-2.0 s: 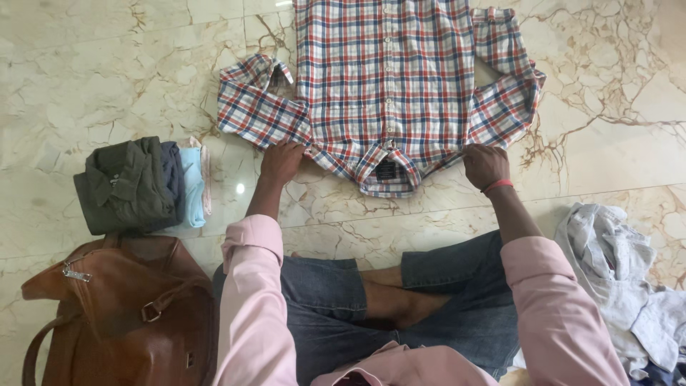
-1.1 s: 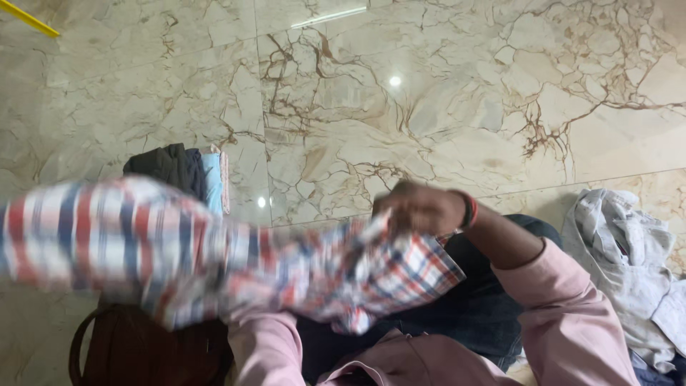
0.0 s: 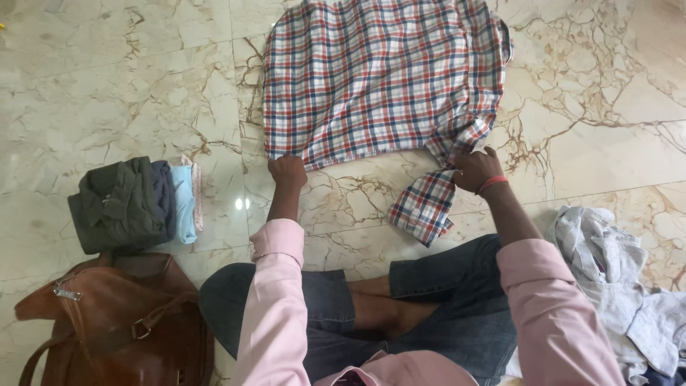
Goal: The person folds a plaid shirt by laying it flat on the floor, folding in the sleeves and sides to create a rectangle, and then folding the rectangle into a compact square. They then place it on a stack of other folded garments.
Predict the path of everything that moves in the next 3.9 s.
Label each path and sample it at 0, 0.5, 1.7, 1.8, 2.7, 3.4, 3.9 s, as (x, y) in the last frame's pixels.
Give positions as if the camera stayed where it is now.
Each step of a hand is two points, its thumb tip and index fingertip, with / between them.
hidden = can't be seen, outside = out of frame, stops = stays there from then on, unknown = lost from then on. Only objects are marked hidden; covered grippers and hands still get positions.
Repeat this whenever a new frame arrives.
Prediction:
red, white and blue plaid shirt: (381, 80) (354, 127) (346, 132) (346, 134) (348, 143) stops
left hand: (298, 173)/(297, 170) (279, 222)/(274, 215) (317, 214)/(279, 178) (316, 222)/(280, 184) (303, 229)/(299, 220) (305, 233)/(300, 224) (298, 223)/(291, 213)
right hand: (457, 175)/(455, 166) (459, 189)/(461, 189) (452, 156)/(465, 147) (459, 154)/(468, 149) (452, 189)/(468, 163) (415, 234)/(410, 204) (433, 242)/(417, 203)

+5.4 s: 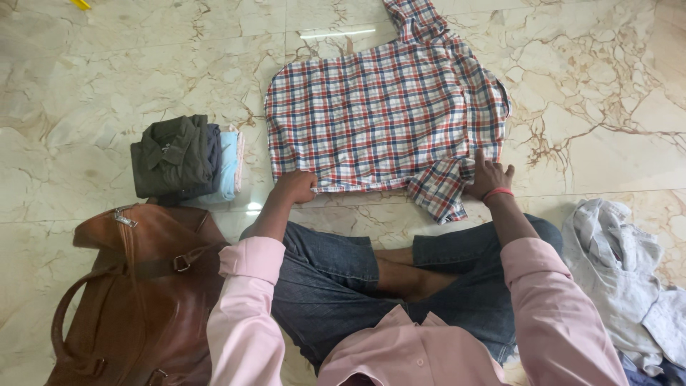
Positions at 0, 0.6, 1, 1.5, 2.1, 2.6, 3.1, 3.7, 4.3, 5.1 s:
red, white and blue plaid shirt: (386, 116) (385, 118) (384, 118) (381, 128) (376, 103) (368, 93) (382, 102) (387, 114) (394, 109) (396, 119)
left hand: (310, 196)/(312, 188) (307, 187)/(310, 178) (303, 190)/(309, 186) (297, 204)/(299, 202) (283, 122)/(284, 122) (293, 105)/(285, 97) (321, 154)/(284, 129) (349, 161)/(325, 138) (394, 137)/(389, 134) (395, 171)/(400, 162)
right hand: (461, 188)/(476, 154) (471, 180)/(481, 162) (474, 191)/(474, 171) (464, 218)/(458, 200) (472, 102)/(467, 88) (458, 55)/(458, 37) (449, 135)/(468, 112) (454, 146)/(467, 124) (435, 159)/(447, 139) (421, 164)/(424, 148)

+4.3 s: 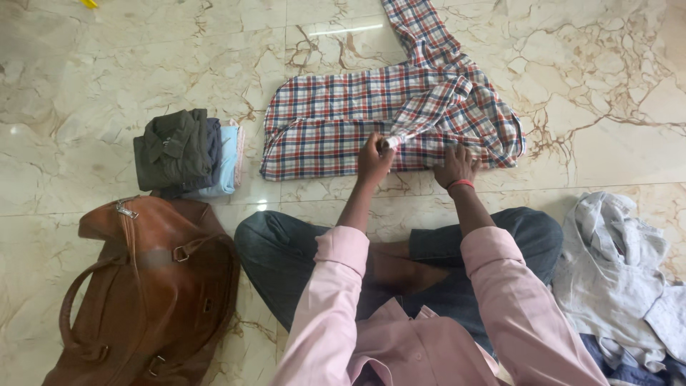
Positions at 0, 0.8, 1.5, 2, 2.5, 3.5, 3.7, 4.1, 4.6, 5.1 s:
red, white and blue plaid shirt: (392, 118) (393, 129) (395, 128) (395, 131) stops
left hand: (391, 147)/(387, 143) (392, 181)/(398, 172) (392, 217)/(391, 212) (393, 216)/(390, 210) (391, 210)/(388, 203) (393, 203)/(391, 198) (389, 201)/(387, 198) (371, 197)/(369, 194) (407, 214)/(406, 209) (396, 210)/(398, 206)
right hand: (433, 166)/(446, 147) (419, 173)/(421, 157) (400, 227)/(414, 209) (403, 222)/(415, 217) (407, 210)/(407, 206) (405, 210)/(403, 204) (415, 200)/(419, 196) (426, 192)/(431, 194) (410, 201)/(412, 197) (401, 208)/(401, 203)

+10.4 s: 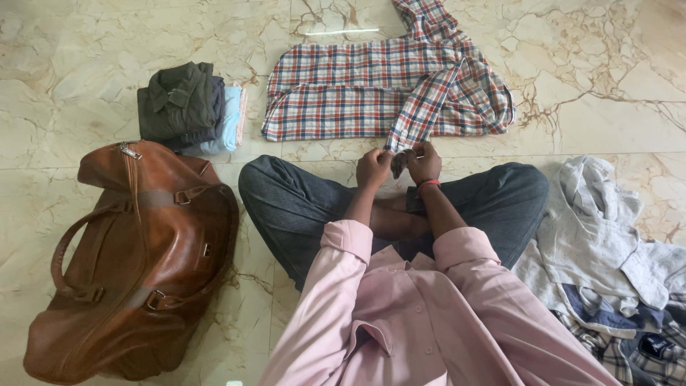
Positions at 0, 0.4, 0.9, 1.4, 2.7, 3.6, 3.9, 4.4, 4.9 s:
right hand: (408, 152)/(411, 151) (394, 162)/(396, 159) (394, 162)/(393, 157) (393, 161)/(392, 155) (392, 163)/(391, 157) (394, 163)/(390, 152) (394, 161)/(392, 148) (395, 164)/(392, 149) (397, 170)/(390, 155)

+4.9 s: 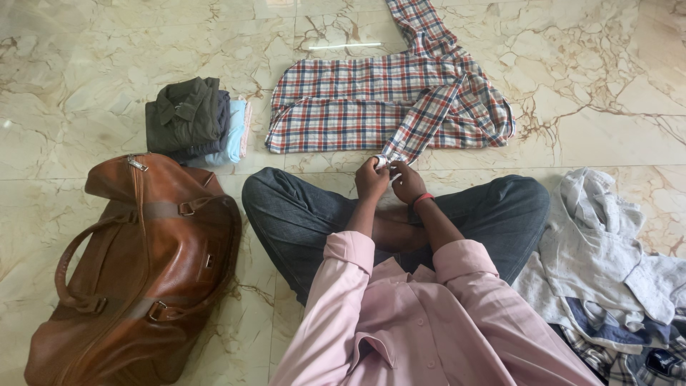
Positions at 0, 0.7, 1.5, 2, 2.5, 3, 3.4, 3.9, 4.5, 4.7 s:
red, white and blue plaid shirt: (389, 101) (392, 95) (388, 84) (385, 86) (385, 90) (388, 96) (393, 95) (392, 92) (397, 73) (399, 84)
left hand: (385, 167)/(381, 162) (343, 64)/(345, 62) (253, 52)/(256, 51) (255, 89)/(253, 88) (261, 120)/(254, 118) (275, 125)/(263, 127) (271, 127)/(263, 126) (270, 111)/(260, 111) (395, 82)/(394, 78) (390, 120)/(379, 93)
right hand: (398, 179)/(391, 164) (400, 157)/(416, 130) (440, 130)/(439, 127) (409, 118)/(417, 105) (400, 132)/(415, 112) (363, 121)/(377, 99) (347, 124)/(360, 103) (341, 131)/(352, 109) (414, 76)/(404, 82) (448, 88)/(448, 88)

